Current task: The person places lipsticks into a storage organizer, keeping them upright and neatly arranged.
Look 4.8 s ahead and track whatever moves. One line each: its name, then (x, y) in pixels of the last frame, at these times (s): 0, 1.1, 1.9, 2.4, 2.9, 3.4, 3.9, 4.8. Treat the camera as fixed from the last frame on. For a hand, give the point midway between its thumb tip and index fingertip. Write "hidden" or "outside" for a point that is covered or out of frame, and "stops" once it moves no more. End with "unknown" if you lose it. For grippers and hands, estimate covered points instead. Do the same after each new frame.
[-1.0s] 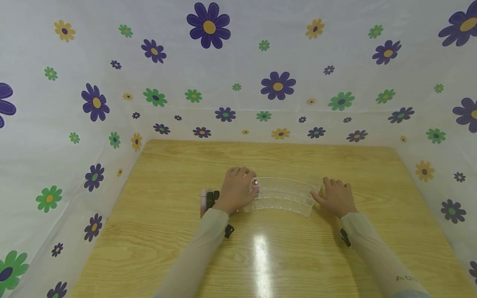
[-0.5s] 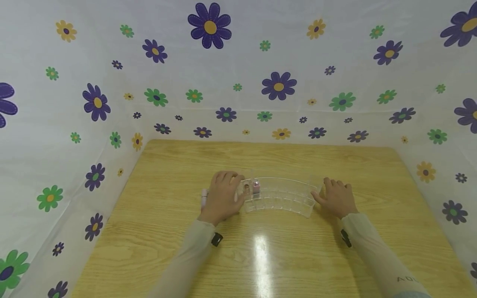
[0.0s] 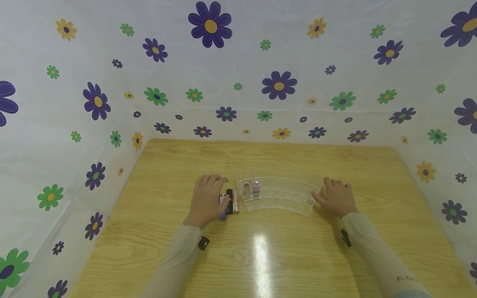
pale pink round lipstick: (204, 201) (204, 201) (204, 199) (200, 199) (198, 198) (199, 196) (198, 191) (223, 194)
left hand: (221, 185) (200, 192) (197, 194) (193, 194) (190, 197) (192, 196) (192, 189) (216, 191)

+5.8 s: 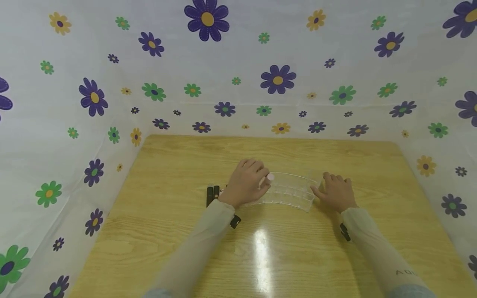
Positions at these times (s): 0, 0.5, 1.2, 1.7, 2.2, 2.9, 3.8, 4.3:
left hand: (259, 176) (259, 172) (257, 175) (257, 176) (256, 176) (255, 171) (228, 173) (206, 179)

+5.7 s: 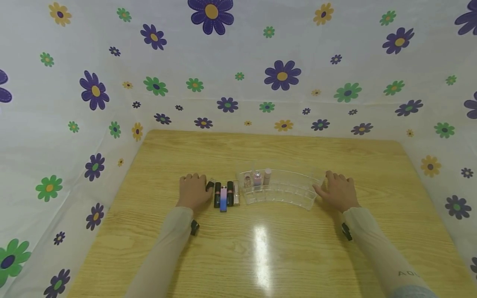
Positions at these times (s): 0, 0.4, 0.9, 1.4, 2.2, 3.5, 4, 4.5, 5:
dark green lipstick with clear top: (209, 187) (210, 187) (206, 185) (213, 181) (234, 190) (270, 189) (276, 181) (278, 177) (278, 178)
left hand: (202, 183) (203, 183) (200, 183) (208, 178) (229, 185) (262, 185) (267, 178) stops

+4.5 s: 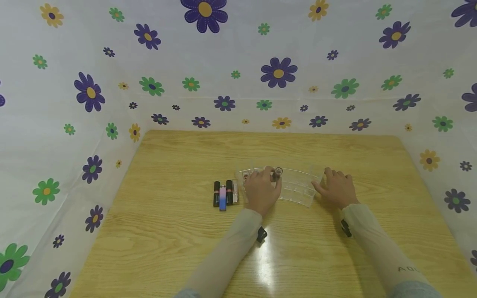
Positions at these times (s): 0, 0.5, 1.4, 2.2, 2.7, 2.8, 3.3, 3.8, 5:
left hand: (267, 172) (267, 173) (268, 172) (267, 170) (266, 177) (265, 179) (259, 186) (249, 188) (215, 187)

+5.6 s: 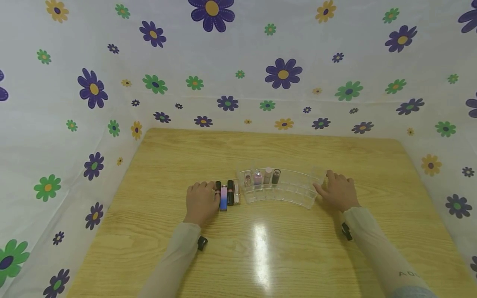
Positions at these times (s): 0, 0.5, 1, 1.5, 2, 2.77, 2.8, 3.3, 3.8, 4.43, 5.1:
black lipstick with pink band: (218, 193) (218, 193) (217, 192) (215, 187) (215, 188) (215, 187) (215, 186) (213, 184) (211, 185) (209, 187) (207, 188)
left hand: (211, 189) (211, 190) (210, 189) (208, 185) (207, 187) (207, 187) (207, 186) (207, 183) (205, 182) stops

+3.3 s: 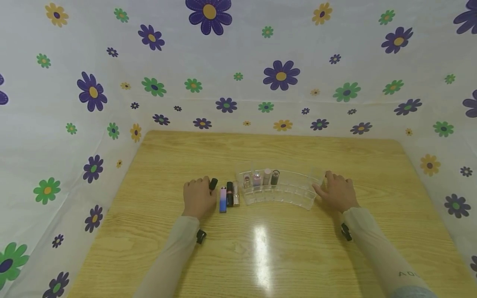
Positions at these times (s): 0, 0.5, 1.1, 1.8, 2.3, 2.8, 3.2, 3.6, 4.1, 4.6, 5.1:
black lipstick with pink band: (212, 185) (210, 187) (208, 189) (207, 189) (209, 187) (221, 189) (229, 190) (235, 194) (244, 194) (253, 193) (260, 192)
left hand: (206, 185) (204, 184) (202, 185) (201, 185) (204, 184) (215, 185) (222, 186) (228, 188) (237, 190) (245, 188) (252, 186)

